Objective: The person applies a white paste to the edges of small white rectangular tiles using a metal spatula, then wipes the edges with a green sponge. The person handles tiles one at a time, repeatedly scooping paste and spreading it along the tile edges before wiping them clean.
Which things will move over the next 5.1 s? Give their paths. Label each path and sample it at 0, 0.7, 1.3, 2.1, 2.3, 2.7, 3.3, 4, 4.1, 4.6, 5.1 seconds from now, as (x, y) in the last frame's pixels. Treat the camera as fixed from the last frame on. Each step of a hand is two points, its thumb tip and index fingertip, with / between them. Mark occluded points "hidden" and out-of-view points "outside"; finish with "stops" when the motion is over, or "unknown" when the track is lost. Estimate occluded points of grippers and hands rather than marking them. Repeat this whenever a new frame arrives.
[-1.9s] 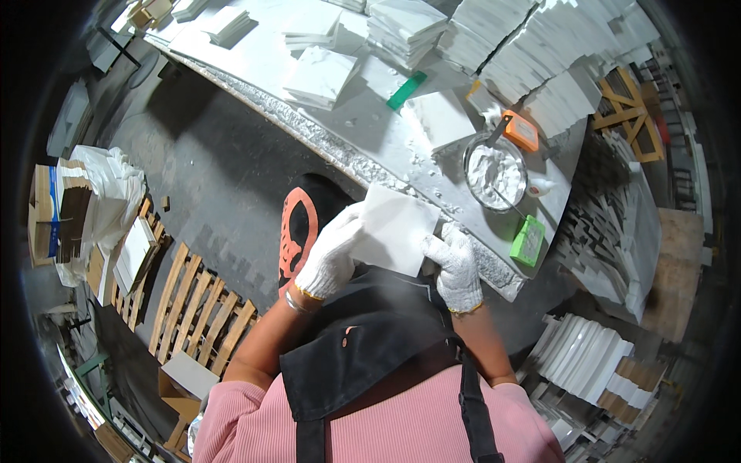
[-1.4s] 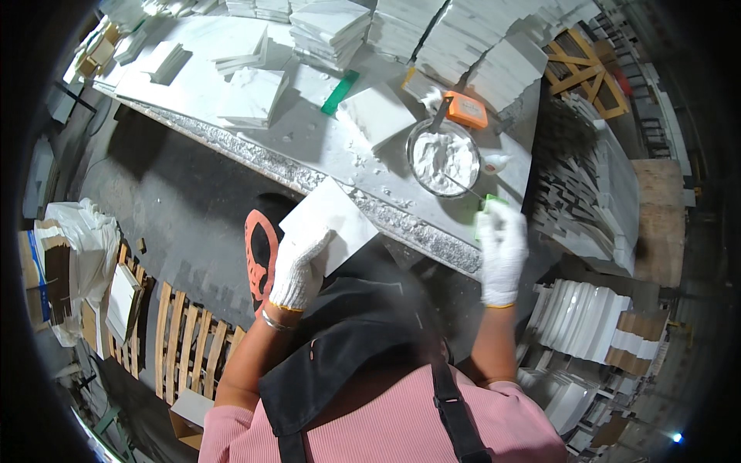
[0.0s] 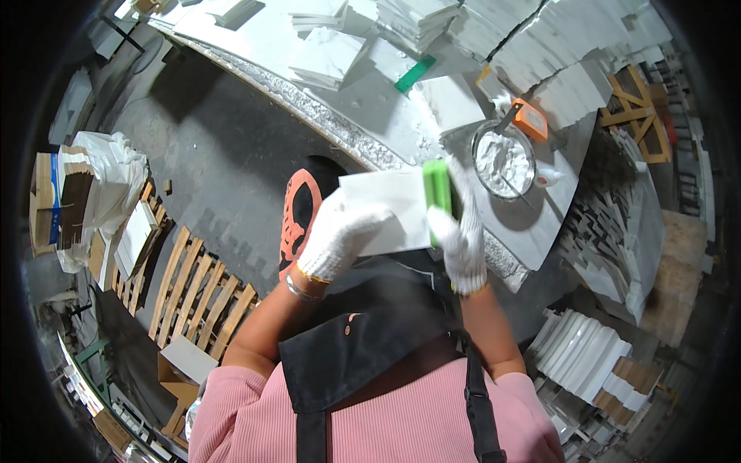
white square marble tile: (386, 212) (367, 198) (395, 221) (419, 244) (414, 234) (417, 224) (420, 212) (397, 207) (396, 207) (380, 194) (379, 190)
green sponge block: (438, 199) (419, 222) (447, 172) (520, 207) (561, 232) (539, 233) stops
left hand: (385, 209)/(391, 186) (382, 211)/(390, 182) (386, 217)/(395, 196) (416, 243)/(428, 226) (413, 237)/(422, 218) (412, 226)/(420, 202) (341, 162)/(397, 182) (353, 191)/(386, 193) (361, 196)/(387, 191) (359, 193)/(377, 178) (357, 192)/(376, 178)
right hand: (432, 210)/(449, 163) (429, 225)/(445, 172) (438, 204)/(461, 152) (510, 224)/(540, 184) (551, 235)/(577, 219) (533, 244)/(529, 227) (450, 215)/(440, 208) (432, 206)/(423, 204) (428, 206)/(420, 202) (362, 236)/(392, 175) (440, 192)/(463, 155)

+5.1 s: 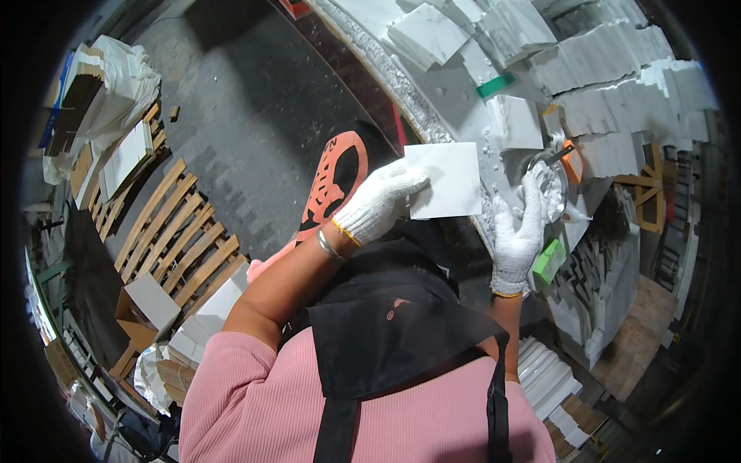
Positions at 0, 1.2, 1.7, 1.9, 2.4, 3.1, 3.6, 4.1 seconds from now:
white square marble tile: (443, 181) (482, 176) (482, 173) (480, 168) (438, 179) (426, 161) (444, 179) (453, 197)
green sponge block: (549, 262) (549, 262) (549, 262) (549, 262) (549, 262) (549, 262) (546, 256) (513, 264)
left hand: (426, 175)/(439, 167) (417, 223)/(440, 184) (422, 207)/(431, 172) (418, 194)/(427, 166) (441, 158)/(448, 149) (413, 146)/(420, 138) (436, 167)/(442, 152) (452, 185)/(458, 167)
right hand: (496, 201)/(526, 175) (507, 195)/(504, 178) (504, 192)/(502, 178) (503, 188)/(503, 176) (475, 160)/(465, 137) (513, 242)/(513, 226) (538, 260)/(561, 256) (523, 277)/(528, 246)

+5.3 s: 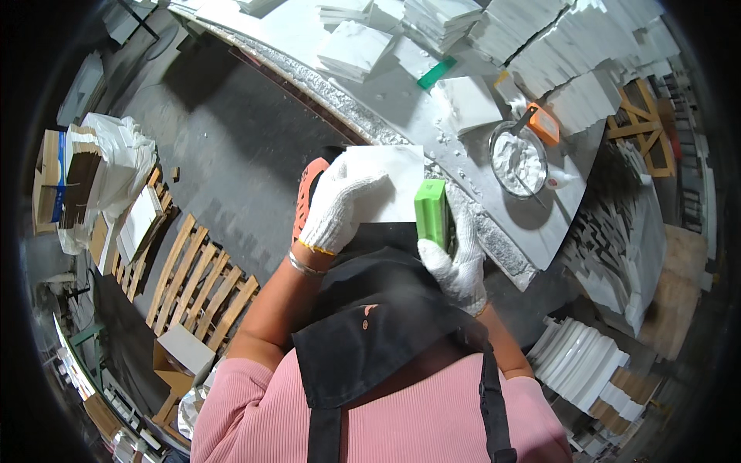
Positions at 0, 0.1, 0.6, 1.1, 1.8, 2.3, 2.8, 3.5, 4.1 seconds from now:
white square marble tile: (384, 184) (395, 189) (394, 194) (402, 196) (392, 180) (327, 36) (340, 12) outside outside
green sponge block: (432, 215) (444, 196) (441, 193) (439, 195) (544, 235) (541, 236) (535, 245) (545, 233) (545, 236)
left hand: (383, 177)/(389, 160) (390, 181)/(397, 164) (388, 183)/(393, 165) (399, 188)/(406, 170) (382, 185)/(391, 160) (316, 27)/(327, 18) outside (384, 93)/(383, 85) (392, 161)/(394, 151)
right hand: (429, 227)/(455, 181) (436, 212)/(460, 171) (430, 222)/(452, 171) (436, 210)/(463, 166) (540, 241)/(561, 231) (538, 249)/(557, 238) (522, 253)/(545, 240) (541, 229)/(553, 212) (448, 113)/(477, 90)

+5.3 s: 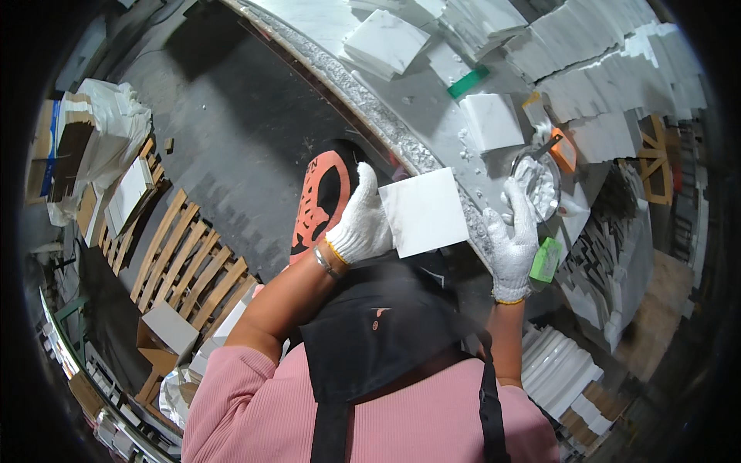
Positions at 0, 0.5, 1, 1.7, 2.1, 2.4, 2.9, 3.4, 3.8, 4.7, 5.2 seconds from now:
white square marble tile: (424, 212) (424, 221) (420, 209) (426, 197) (433, 221) (433, 215) (470, 195) (492, 185) (496, 181) (503, 188) (505, 190)
flat metal spatula: (539, 218) (539, 218) (539, 218) (539, 218) (539, 218) (539, 218) (539, 218) (535, 210) stops
left hand: (358, 158)/(439, 181) (363, 162)/(436, 192) (358, 156)/(435, 178) (379, 167)/(428, 171) (422, 224)/(433, 201) (423, 218)/(430, 198) (459, 197)/(460, 178) (476, 187)/(479, 179) (484, 179)/(483, 177) (486, 191)/(487, 184) (491, 193)/(493, 185)
right hand: (484, 214)/(507, 183) (458, 191)/(455, 170) (465, 234)/(470, 207) (457, 228)/(450, 212) (469, 218)/(458, 203) (466, 247)/(461, 229) (539, 232)/(556, 222) (545, 225)/(547, 217) (538, 216)/(534, 208) (539, 223)/(541, 209) (542, 227)/(543, 214)

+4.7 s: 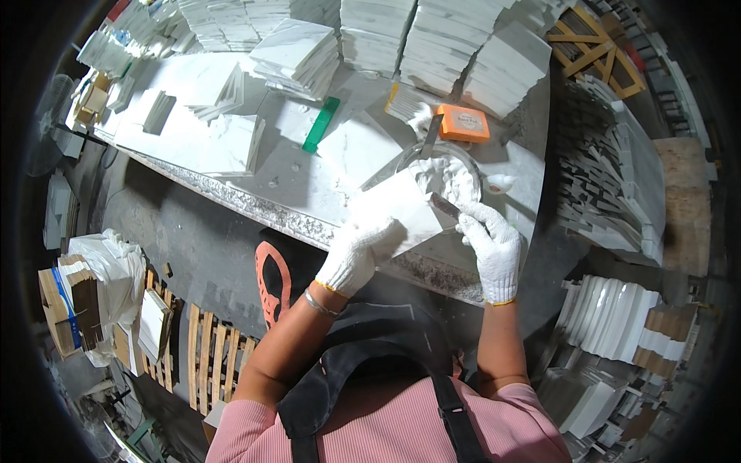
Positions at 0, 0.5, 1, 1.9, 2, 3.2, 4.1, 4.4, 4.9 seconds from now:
small white glue bottle: (499, 183) (499, 183) (499, 183) (504, 180) (504, 181) (471, 237) (471, 235) (471, 233) (520, 189)
right hand: (466, 221)/(463, 204) (470, 224)/(467, 209) (471, 214)/(466, 202) (490, 189)/(502, 172) (492, 188)/(504, 173) (471, 246)/(473, 227) (471, 245)/(470, 226) (471, 244)/(470, 224) (514, 198)/(521, 182)

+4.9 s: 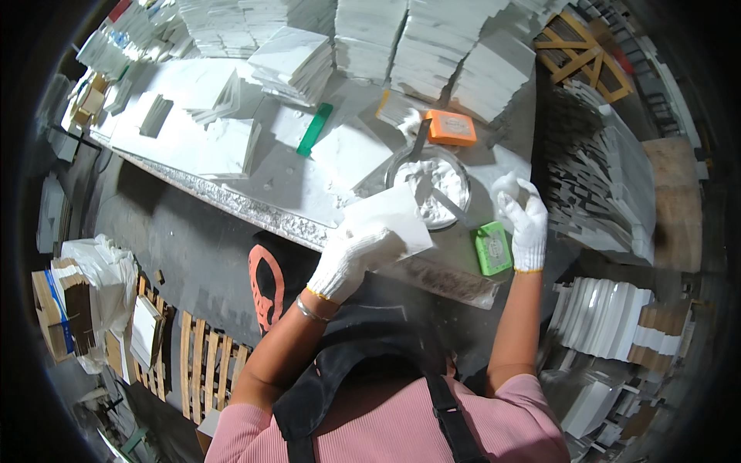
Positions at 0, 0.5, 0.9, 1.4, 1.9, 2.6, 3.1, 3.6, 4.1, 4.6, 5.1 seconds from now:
white square marble tile: (389, 225) (387, 215) (382, 206) (377, 195) (378, 192) (389, 183) (385, 184) (386, 186) (404, 229) (452, 261) (494, 260)
flat metal spatula: (449, 205) (449, 205) (444, 203) (442, 207) (437, 201) (453, 184) (449, 208) (449, 182) (487, 258) (516, 232) (532, 238)
small white glue bottle: (506, 189) (497, 179) stops
left hand: (376, 235)/(383, 217) (376, 226)/(379, 202) (375, 213)/(376, 193) (373, 206)/(368, 181) (375, 201)/(371, 179) (386, 202)/(388, 181) (380, 201)/(381, 177) (383, 202)/(384, 181) (399, 232)/(398, 208) (444, 264)/(447, 254) (494, 262)/(491, 253)
right hand: (500, 198)/(507, 183) (494, 193)/(508, 176) (454, 217)/(459, 199) (446, 222)/(453, 201) (446, 206)/(442, 196) (469, 203)/(471, 186) (456, 213)/(452, 202) (465, 200)/(468, 183) (499, 266)/(496, 264) (520, 237)/(513, 237) (537, 251)/(532, 247)

